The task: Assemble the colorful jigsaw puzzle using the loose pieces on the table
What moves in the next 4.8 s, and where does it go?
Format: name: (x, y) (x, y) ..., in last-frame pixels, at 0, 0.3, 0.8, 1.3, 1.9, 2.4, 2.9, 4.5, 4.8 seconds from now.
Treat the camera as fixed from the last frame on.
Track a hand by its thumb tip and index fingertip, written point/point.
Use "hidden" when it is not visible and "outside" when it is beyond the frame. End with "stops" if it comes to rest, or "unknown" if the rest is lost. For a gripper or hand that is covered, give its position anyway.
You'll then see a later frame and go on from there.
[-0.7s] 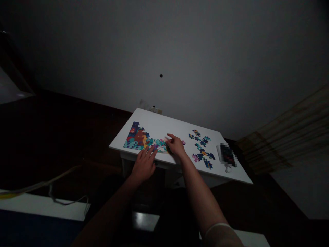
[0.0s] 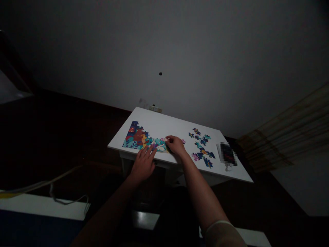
teal and pink puzzle piece: (165, 140) (163, 141) (163, 141) (167, 143) (168, 143) (166, 143) (165, 142) hidden (174, 142)
left hand: (153, 163)/(157, 149) (153, 162)/(156, 149) (153, 163)/(156, 149) (153, 163)/(157, 149) (153, 161)/(157, 150) (156, 162)/(159, 151) (160, 161)/(161, 149) stops
right hand: (166, 141)/(164, 138) (164, 142)/(162, 140) (168, 142)/(163, 141) (173, 147)/(168, 144) (173, 147)/(169, 144) (168, 146)/(167, 140) (165, 145)/(161, 140) unknown

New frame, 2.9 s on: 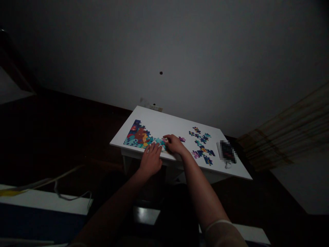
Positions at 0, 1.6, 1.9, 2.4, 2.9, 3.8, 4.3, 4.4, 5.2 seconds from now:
teal and pink puzzle piece: (166, 140) hidden (175, 139) (175, 141) (181, 143) (191, 143) (186, 144) stops

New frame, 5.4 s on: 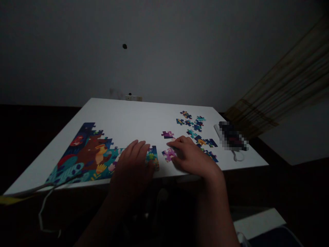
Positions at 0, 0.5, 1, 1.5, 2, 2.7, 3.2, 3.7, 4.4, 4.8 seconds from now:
dark blue edge puzzle piece: (197, 148) (197, 148) (197, 148) (197, 148) (197, 148) (196, 148) (191, 152) stops
left hand: (149, 159)/(151, 147) (150, 159)/(152, 150) (155, 151)/(155, 143) (154, 152)/(153, 144) (154, 152)/(153, 144) (154, 153)/(152, 144) (154, 153)/(151, 146) (154, 153)/(152, 145) (154, 153)/(152, 146) (151, 155)/(151, 146)
right hand: (175, 157)/(165, 145) (199, 139)/(192, 133) (215, 149)/(208, 144) (227, 153)/(218, 148) (214, 151)/(207, 148) (194, 156)/(194, 151) (202, 151)/(196, 147) (211, 156)/(212, 154) (212, 149)/(207, 148) (200, 152)/(199, 149)

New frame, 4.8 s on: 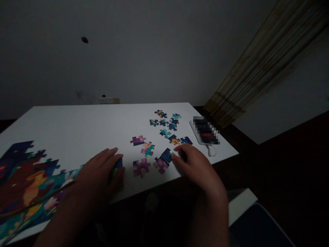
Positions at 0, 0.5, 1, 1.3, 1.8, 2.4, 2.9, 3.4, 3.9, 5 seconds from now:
turquoise puzzle piece: (176, 116) (176, 116) (176, 116) (176, 116) (170, 114) (159, 111) (96, 168) (97, 170) stops
left hand: (120, 170)/(122, 158) (121, 168)/(122, 157) (121, 169)/(122, 157) (120, 169)/(121, 157) (111, 177)/(126, 173) (50, 184)/(67, 184) (74, 175)/(86, 166) (78, 173)/(87, 164) (87, 175)/(88, 165) (84, 171)/(86, 163)
right hand: (174, 155)/(174, 152) (174, 157)/(173, 152) (167, 160)/(166, 156) (167, 158)/(165, 155) (178, 114)/(177, 111) (159, 112)/(163, 110) (104, 165)/(100, 158) (106, 168)/(103, 163) (119, 155)/(112, 154) (162, 146)/(158, 139)

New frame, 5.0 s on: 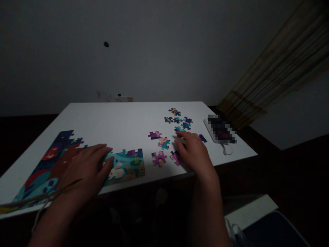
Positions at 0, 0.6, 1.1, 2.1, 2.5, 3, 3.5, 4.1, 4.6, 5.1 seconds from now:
teal and pink puzzle piece: (164, 143) (163, 143) (142, 140) (124, 148) stops
purple puzzle piece with owl face: (175, 157) (175, 157) (175, 157) (175, 157) (175, 157) (175, 157) (175, 157) (175, 159) (142, 144) (137, 144)
right hand: (177, 140)/(174, 134) (166, 145)/(161, 136) (146, 138)/(147, 130) (130, 144)/(127, 141) (127, 147)/(124, 148) (176, 137)/(171, 133) (196, 147)/(190, 139) (179, 161)/(176, 153) (149, 145)/(147, 143) (143, 141)/(141, 136)

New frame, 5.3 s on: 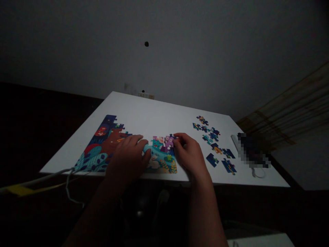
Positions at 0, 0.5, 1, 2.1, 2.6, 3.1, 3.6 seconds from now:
purple puzzle piece with owl face: (169, 142) (168, 142) (168, 141) (172, 138) (196, 150) hidden hidden
right hand: (175, 140)/(172, 136) (173, 142)/(171, 138) (173, 142)/(170, 136) (180, 138)/(176, 132) (200, 148)/(195, 145) (188, 165)/(183, 160) (188, 168)/(180, 157)

